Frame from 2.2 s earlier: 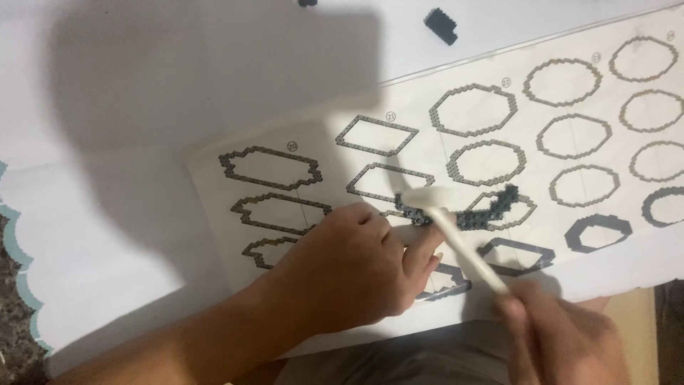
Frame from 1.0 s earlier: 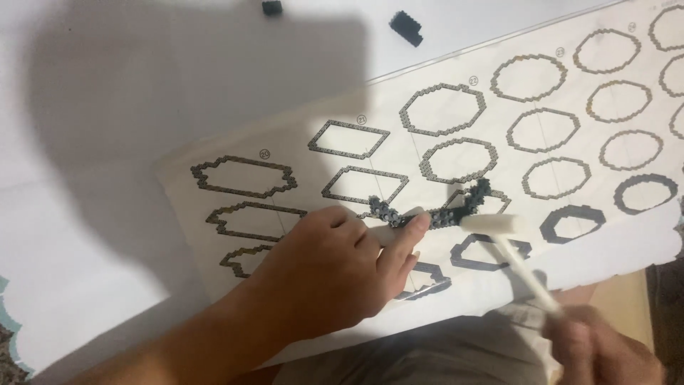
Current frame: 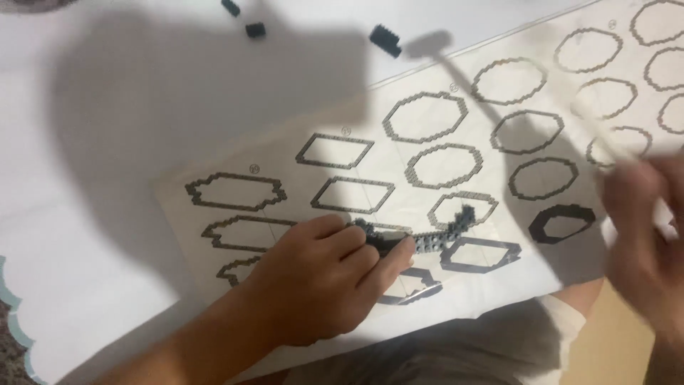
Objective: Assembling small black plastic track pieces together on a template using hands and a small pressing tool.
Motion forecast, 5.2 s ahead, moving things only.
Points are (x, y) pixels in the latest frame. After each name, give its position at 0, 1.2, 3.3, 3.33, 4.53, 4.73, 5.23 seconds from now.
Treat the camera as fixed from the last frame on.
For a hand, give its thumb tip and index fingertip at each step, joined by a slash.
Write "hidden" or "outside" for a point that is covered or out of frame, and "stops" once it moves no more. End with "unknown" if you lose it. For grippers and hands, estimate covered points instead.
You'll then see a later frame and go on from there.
small white plastic mallet: (593, 126) (361, 15) (388, 33) stops
small black brick cluster: (386, 41) (386, 41) (367, 17) (368, 18) (376, 55) (364, 49) (381, 58)
left hand: (391, 253)/(412, 241) (404, 251)/(412, 225) outside outside (340, 59)/(366, 56) (332, 49)/(364, 64) (357, 80)/(369, 90)
right hand: (630, 162)/(617, 191) (376, 30)/outside (388, 20)/(385, 15) (384, 22)/(387, 17) (377, 61)/(395, 42) (377, 64)/(386, 48) (375, 47)/(405, 28)

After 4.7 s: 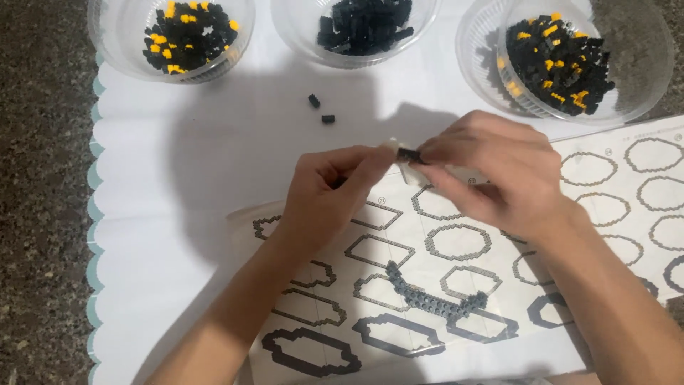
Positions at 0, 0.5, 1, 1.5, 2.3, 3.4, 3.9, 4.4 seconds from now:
small black brick cluster: (409, 156) (420, 164) (408, 165) (406, 167) (395, 172) (397, 181) stops
left hand: (388, 155)/(408, 165) (401, 177)/(408, 182) (395, 173)/(395, 187) (389, 165)/(394, 170) (381, 164)/(371, 184) (387, 173)/(391, 177) stops
right hand: (417, 171)/(425, 161) (417, 159)/(439, 154) (420, 158)/(410, 165) (412, 180)/(408, 182) (399, 177)/(412, 184) (413, 196)/(422, 226) (403, 198)/(422, 232) (403, 194)/(413, 233)

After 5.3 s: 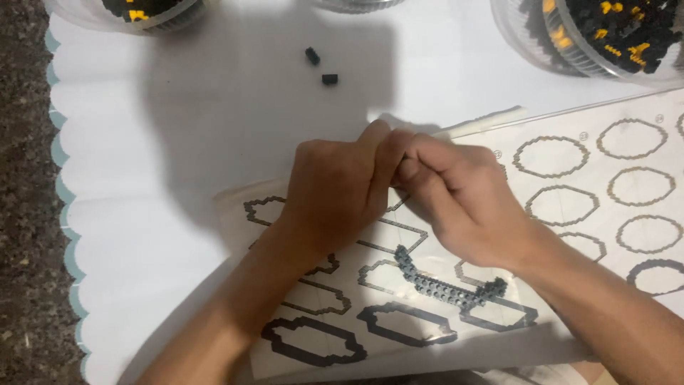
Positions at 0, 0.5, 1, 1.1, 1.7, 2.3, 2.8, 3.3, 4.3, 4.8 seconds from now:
small black brick cluster: (403, 159) (403, 160) (403, 166) (397, 158) (377, 129) (367, 137) (386, 134) (404, 132) (406, 158) (429, 153)
left hand: (395, 142)/(381, 166) (400, 140)/(382, 169) (400, 145)/(385, 179) (396, 140)/(388, 172) (378, 101)/(372, 165) (359, 104)/(352, 170) (405, 148)/(363, 184) (384, 128)/(384, 158) (391, 145)/(375, 179) (410, 159)/(397, 164)
right hand: (414, 158)/(402, 196) (419, 167)/(404, 198) (404, 162)/(393, 202) (411, 165)/(415, 205) (484, 92)/(450, 110) (351, 3)/(389, 53) (400, 179)/(394, 191) (413, 143)/(412, 159) (417, 167)/(420, 197) (436, 142)/(442, 183)

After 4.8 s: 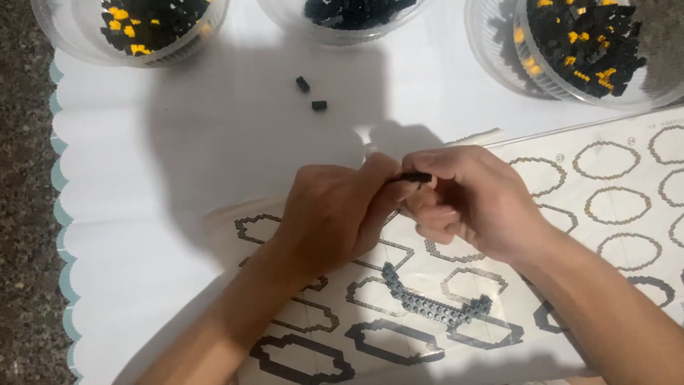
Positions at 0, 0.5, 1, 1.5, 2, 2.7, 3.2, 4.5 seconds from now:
small black brick cluster: (414, 178) (404, 165) (412, 185) (409, 186) (406, 193) (416, 177) (398, 201) (424, 178)
left hand: (396, 183)/(385, 187) (387, 167)/(380, 190) (402, 203)/(398, 187) (400, 199)/(399, 186) (401, 205)/(403, 202) (421, 206)/(406, 200) (389, 169)/(394, 184) (405, 181)/(406, 184)
right hand: (421, 166)/(428, 204) (421, 159)/(405, 177) (421, 191)/(432, 201) (420, 188)/(413, 186) (412, 193)/(415, 200) (430, 167)/(428, 194) (449, 171)/(437, 172) (436, 174)/(429, 188)

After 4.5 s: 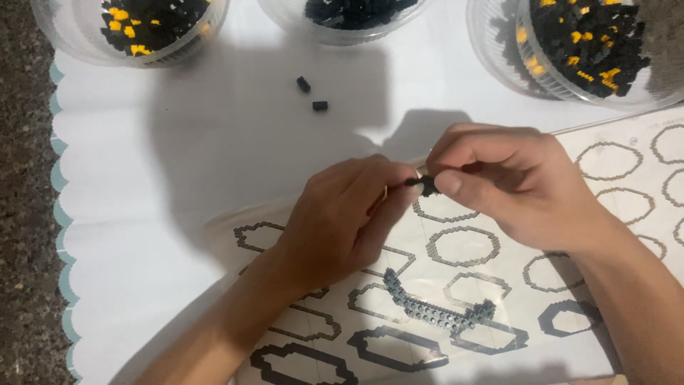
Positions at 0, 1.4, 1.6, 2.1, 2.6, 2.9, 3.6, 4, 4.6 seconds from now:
small black brick cluster: (426, 185) hidden (394, 194) (414, 176) (415, 186) (421, 184) (447, 250) (440, 245) (440, 240)
left hand: (407, 188)/(409, 191) (394, 185)/(387, 209) (379, 174)/(370, 209) (408, 191)/(400, 193) (398, 185)/(381, 211) (405, 188)/(397, 199) (443, 257)/(439, 250) (440, 251)/(441, 240) (425, 235)/(430, 235)
right hand: (439, 180)/(432, 194) (417, 194)/(417, 226) (411, 210)/(412, 191) (425, 181)/(426, 178) (433, 180)/(414, 204) (437, 181)/(423, 201) (452, 253)/(475, 260) (440, 248)/(466, 251) (441, 245)/(462, 243)

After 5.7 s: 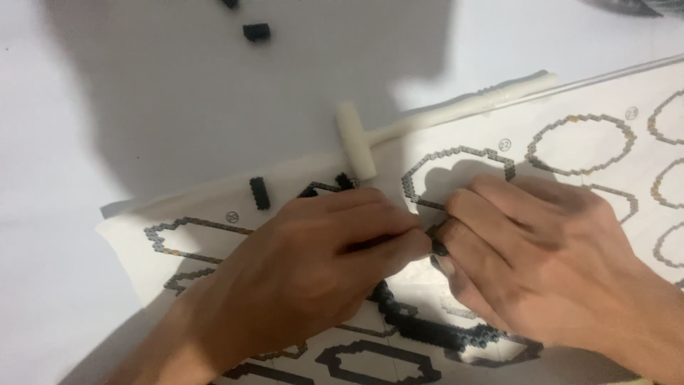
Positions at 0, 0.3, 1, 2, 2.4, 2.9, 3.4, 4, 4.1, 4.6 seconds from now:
small black brick cluster: (437, 244) (437, 243) (441, 239) (463, 237) (465, 257) (475, 256) (453, 241) (447, 243) stops
left hand: (412, 238)/(417, 245) (419, 243)/(416, 244) (431, 255)/(423, 239) (434, 246)/(458, 223) (445, 250)/(467, 229) (455, 271)/(469, 244) (431, 250)/(436, 239) (428, 230)/(434, 239) (427, 232)/(434, 236) (428, 243)/(436, 230)
right hand: (445, 239)/(462, 241) (447, 234)/(465, 238) (457, 236)/(467, 246) (459, 255)/(484, 214) (463, 277)/(469, 236) (468, 268)/(480, 235) (453, 247)/(464, 230) (453, 248)/(468, 228) (450, 247)/(474, 231) (450, 231)/(472, 237)

